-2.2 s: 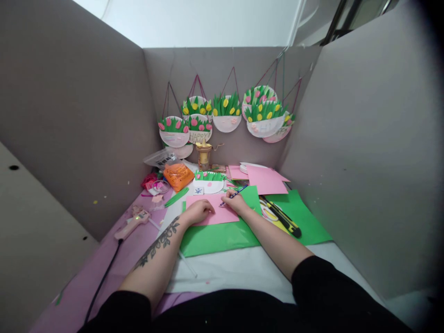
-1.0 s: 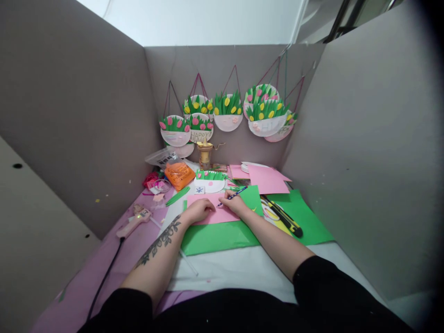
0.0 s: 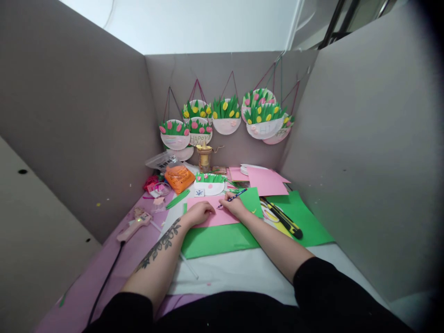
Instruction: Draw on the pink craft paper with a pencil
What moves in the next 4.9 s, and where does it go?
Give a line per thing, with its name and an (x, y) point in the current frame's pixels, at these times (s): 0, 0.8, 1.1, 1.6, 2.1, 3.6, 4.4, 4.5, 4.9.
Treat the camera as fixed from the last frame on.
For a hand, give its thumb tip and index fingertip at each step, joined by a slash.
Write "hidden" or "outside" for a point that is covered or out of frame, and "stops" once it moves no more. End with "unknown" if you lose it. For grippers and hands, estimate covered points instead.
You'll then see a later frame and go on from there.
blue pencil: (233, 198) (234, 197) (234, 197) (234, 198) (234, 198) (236, 195) (247, 195) (242, 196) (265, 192)
right hand: (221, 201)/(227, 203) (223, 200)/(228, 202) (223, 200)/(228, 202) (224, 200)/(228, 202) (225, 200)/(229, 202) (226, 200)/(230, 201) (234, 188)/(234, 194) (232, 190)/(232, 192) (260, 178)/(257, 177)

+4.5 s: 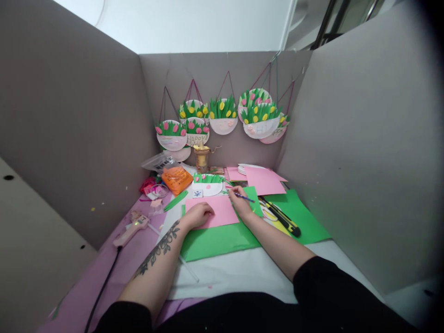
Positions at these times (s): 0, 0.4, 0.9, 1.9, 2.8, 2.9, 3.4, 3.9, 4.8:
blue pencil: (241, 196) (263, 192) (209, 194) (229, 215) (226, 215) (225, 214) (228, 206) (232, 198) (231, 199)
small white card with flower drawing: (198, 193) (198, 193) (196, 194) (226, 203) (224, 200) (223, 199) (222, 198) hidden hidden
left hand: (207, 215)/(215, 215) (207, 215)/(215, 215) (208, 215)/(214, 216) (211, 214)/(217, 214) (214, 216)/(219, 216) (214, 216)/(219, 216) (213, 216)/(219, 215) (209, 217)/(205, 210) (209, 217)/(203, 215)
right hand: (230, 190)/(230, 192) (258, 178)/(255, 177) (203, 195)/(200, 192) (226, 210)/(227, 205) (223, 209)/(222, 208) (222, 208)/(222, 208) (223, 201)/(225, 199) (231, 189)/(218, 198) (235, 186)/(222, 196)

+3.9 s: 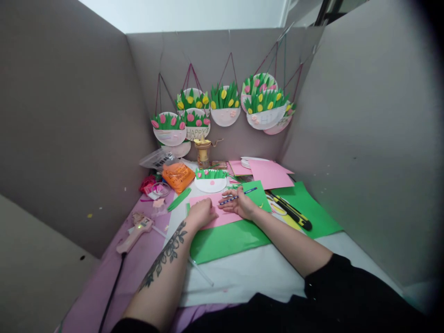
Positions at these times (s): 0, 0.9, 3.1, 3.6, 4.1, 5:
blue pencil: (239, 194) (238, 195) (246, 192) (248, 192) (248, 197) (247, 197)
right hand: (238, 184)/(225, 195) (242, 181)/(228, 192) (253, 182)/(239, 191) (236, 188)/(235, 191) (234, 199)/(237, 201) (233, 199)/(237, 201)

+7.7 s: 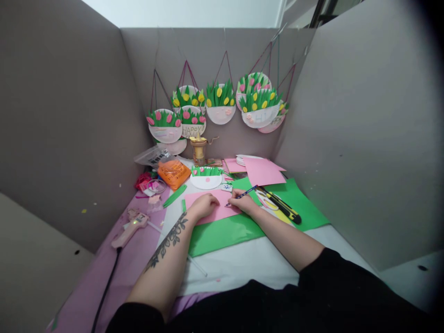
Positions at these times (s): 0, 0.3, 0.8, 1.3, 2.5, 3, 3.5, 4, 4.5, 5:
blue pencil: (241, 195) (242, 195) (244, 194) (244, 193) (244, 192) (244, 192) (243, 193) (242, 194) (242, 194) (251, 187)
right hand: (229, 201)/(235, 200) (231, 200)/(236, 200) (232, 200)/(237, 200) (234, 199)/(238, 198) (234, 196)/(238, 197) (232, 195)/(237, 197) (230, 195)/(235, 197) (228, 195)/(234, 198) (227, 196)/(233, 199) (237, 185)/(239, 191)

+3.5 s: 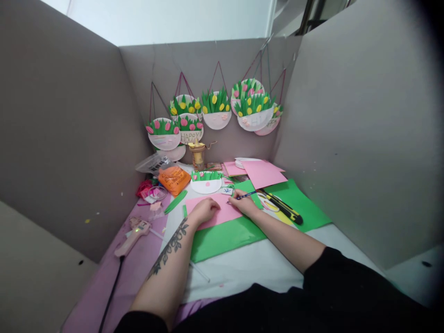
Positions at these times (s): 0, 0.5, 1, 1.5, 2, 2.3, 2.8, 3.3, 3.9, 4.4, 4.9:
blue pencil: (243, 196) (242, 197) (242, 197) (250, 189) (242, 197) stops
right hand: (230, 198)/(236, 200) (228, 199)/(234, 201) (227, 200)/(233, 202) (237, 188)/(239, 194) (229, 200)/(231, 198) (229, 203)/(232, 202) (227, 203)/(231, 202) (227, 203)/(231, 202) (228, 204)/(231, 203) stops

